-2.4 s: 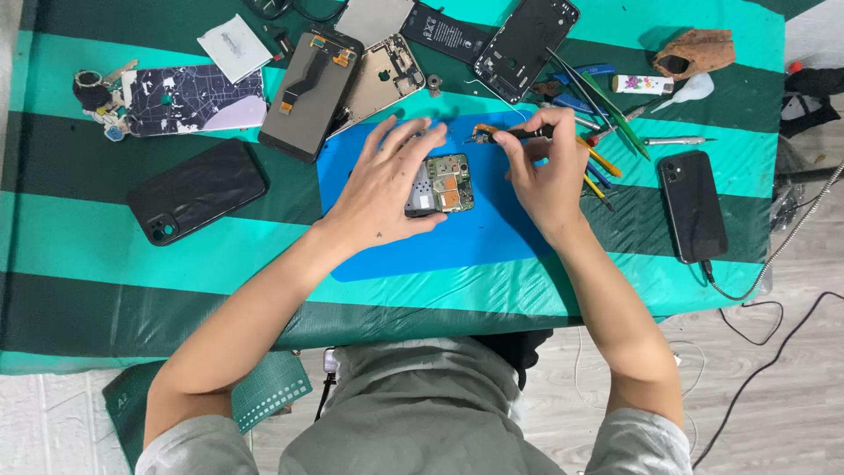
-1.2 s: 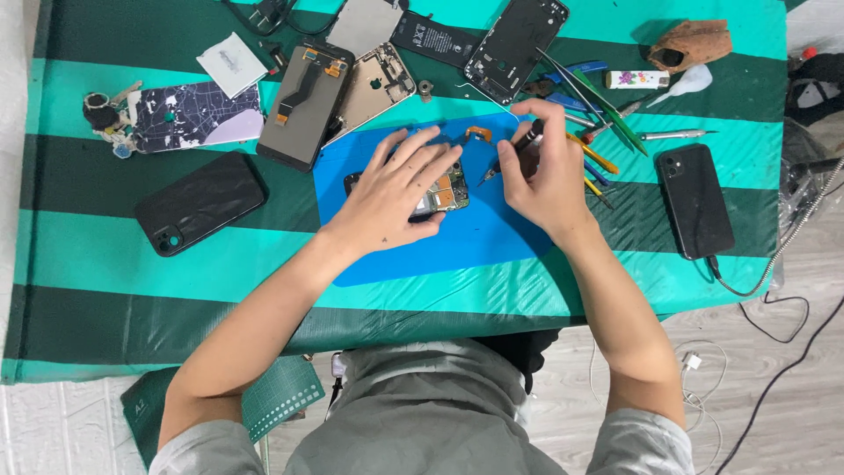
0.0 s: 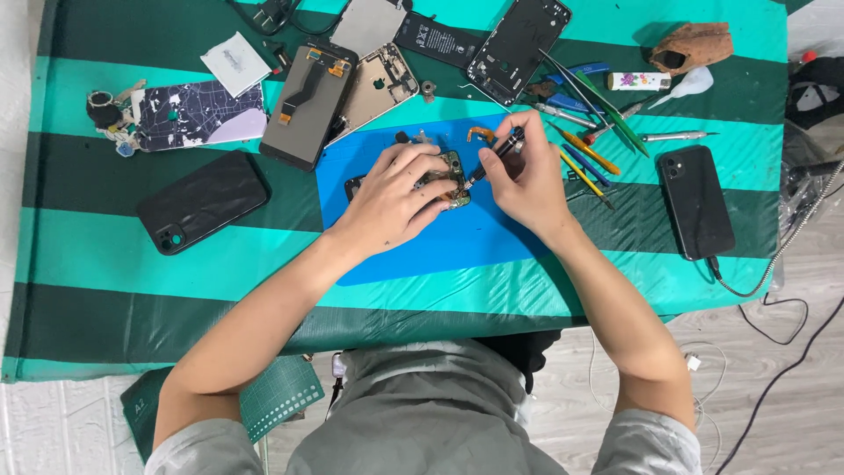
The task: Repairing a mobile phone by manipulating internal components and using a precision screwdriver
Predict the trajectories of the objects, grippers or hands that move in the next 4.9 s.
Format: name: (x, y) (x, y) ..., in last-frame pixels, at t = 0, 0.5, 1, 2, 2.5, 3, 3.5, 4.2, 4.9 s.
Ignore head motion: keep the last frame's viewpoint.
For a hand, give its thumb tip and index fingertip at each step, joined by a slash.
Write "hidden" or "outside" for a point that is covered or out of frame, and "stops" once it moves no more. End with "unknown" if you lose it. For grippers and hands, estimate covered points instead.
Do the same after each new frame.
black precision screwdriver: (494, 157) (503, 152) (510, 147) (516, 146) (498, 154) (493, 157) stops
left hand: (450, 199)/(452, 188) (446, 181)/(448, 188) (458, 182)/(456, 189) (409, 127)/(414, 133) (458, 210)/(454, 171) (453, 207)/(453, 175) (452, 206)/(451, 175) (452, 207)/(451, 182) (452, 206)/(452, 185)
right hand: (487, 152)/(498, 137) (494, 142)/(509, 126) (502, 137)/(519, 120) (508, 134)/(526, 117) (490, 142)/(505, 124) (486, 145)/(495, 130) (486, 147)/(491, 132) stops

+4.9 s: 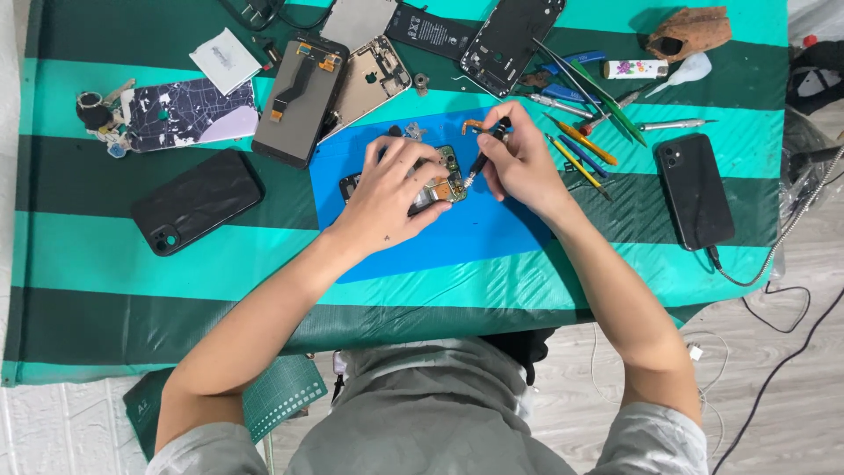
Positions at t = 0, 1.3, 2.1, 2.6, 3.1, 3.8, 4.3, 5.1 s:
opened phone with exposed circuit board: (405, 186) (405, 186) (405, 185) (404, 188) (404, 188) (405, 185) (403, 186) (410, 204)
black precision screwdriver: (487, 154) (489, 145) (495, 134) (506, 131) (508, 131) (509, 148) (503, 156) (497, 148)
left hand: (446, 201)/(446, 179) (450, 175)/(444, 179) (439, 160)/(442, 164) (395, 125)/(400, 129) (397, 139)/(403, 137) (447, 208)/(440, 172) (441, 203)/(444, 171) (443, 235)/(457, 181)
right hand: (485, 141)/(483, 127) (488, 130)/(499, 125) (489, 124)/(505, 121) (499, 121)/(517, 118) (507, 117)/(520, 113) (508, 121)/(506, 115) (510, 128)/(502, 120) (500, 136)/(507, 116)

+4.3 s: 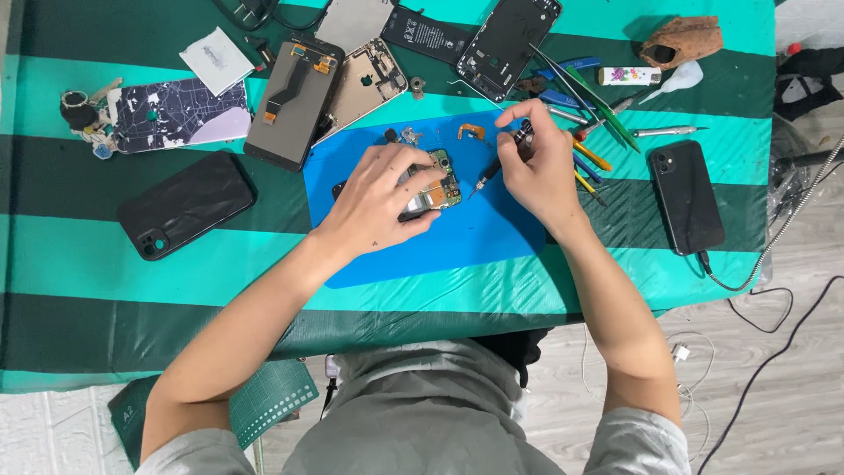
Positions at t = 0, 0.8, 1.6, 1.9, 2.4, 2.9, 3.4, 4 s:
opened phone with exposed circuit board: (400, 191) (407, 209) stops
black precision screwdriver: (500, 161) (495, 154) (489, 157) (489, 160) (485, 162) stops
left hand: (438, 208)/(441, 176) (440, 240)/(455, 186) (438, 241)/(456, 152) (436, 240)/(457, 159) (440, 244)/(453, 147) stops
right hand: (507, 134)/(499, 126) (498, 142)/(505, 122) (473, 153)/(467, 126) (464, 156)/(469, 131) (461, 166)/(460, 141) (461, 173)/(455, 135) (456, 172)/(459, 129) (465, 168)/(463, 129)

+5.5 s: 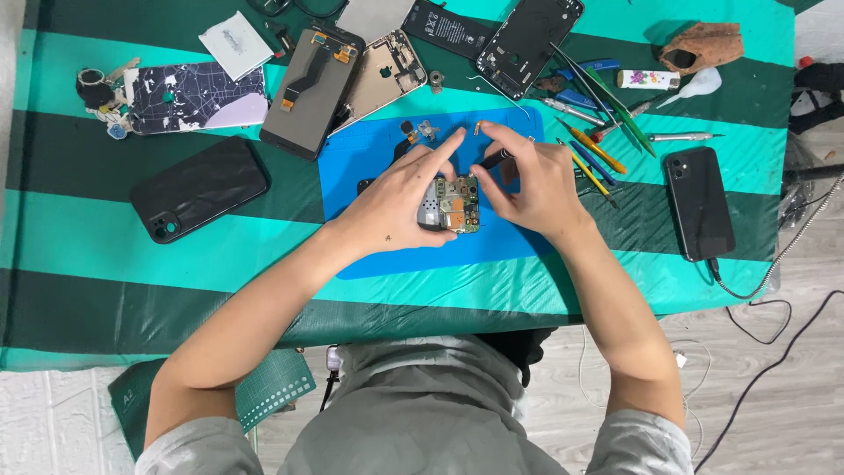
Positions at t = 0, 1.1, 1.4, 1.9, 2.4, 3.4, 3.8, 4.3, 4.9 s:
black precision screwdriver: (498, 157) (480, 159) stops
left hand: (449, 236)/(461, 132) (453, 238)/(454, 124) (455, 238)/(458, 128) (457, 242)/(459, 128) (455, 241)/(457, 127) (458, 236)/(432, 114) stops
right hand: (477, 160)/(482, 124) (454, 163)/(453, 130) (456, 167)/(445, 145) (450, 169)/(454, 143) (455, 174)/(455, 147) (459, 164)/(434, 134) (467, 158)/(445, 140) (459, 166)/(434, 146) (462, 152)/(446, 137)

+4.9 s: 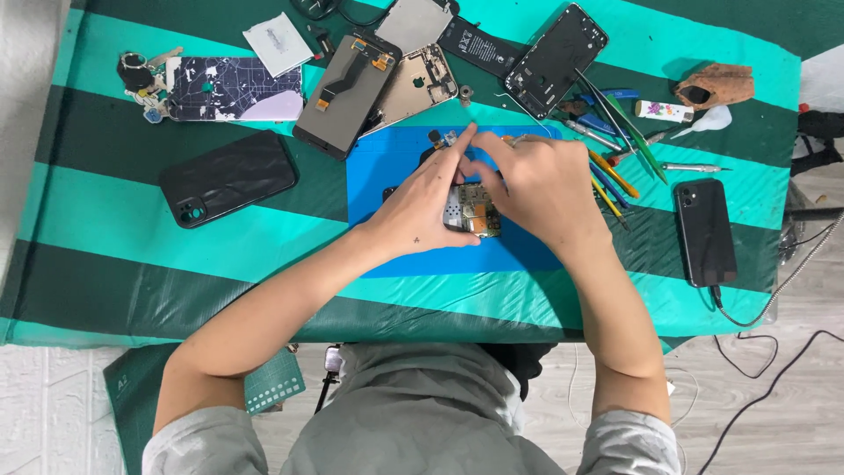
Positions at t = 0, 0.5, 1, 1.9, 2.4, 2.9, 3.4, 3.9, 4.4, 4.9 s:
right hand: (490, 163)/(477, 147) (491, 176)/(474, 145) (488, 166)/(476, 133) (499, 178)/(476, 147) (499, 172)/(485, 145) stops

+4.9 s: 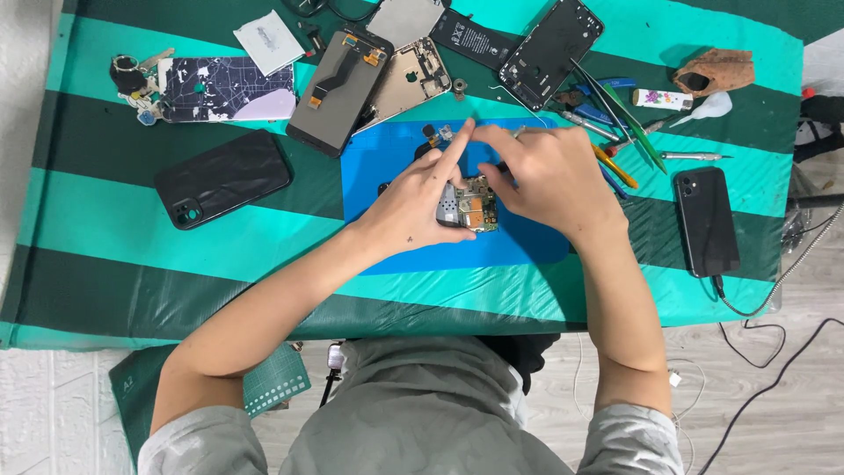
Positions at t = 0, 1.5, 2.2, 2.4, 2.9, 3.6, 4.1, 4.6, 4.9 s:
black precision screwdriver: (506, 165) (506, 163) (507, 162) (505, 164) (503, 163) (513, 161) (547, 169) (547, 185) (547, 185)
left hand: (472, 237)/(466, 125) (471, 236)/(467, 125) (470, 236)/(464, 124) (470, 235)/(464, 124) (472, 235)/(467, 124) (471, 236)/(466, 125) (474, 237)/(486, 144) (473, 237)/(496, 159) (468, 240)/(489, 157)
right hand: (495, 161)/(480, 137) (494, 165)/(474, 132) (495, 161)/(480, 130) (494, 164)/(479, 127) (503, 173)/(476, 132) (496, 164)/(483, 130) (539, 169)/(538, 144) (624, 152)/(625, 136) (630, 114)/(642, 104)

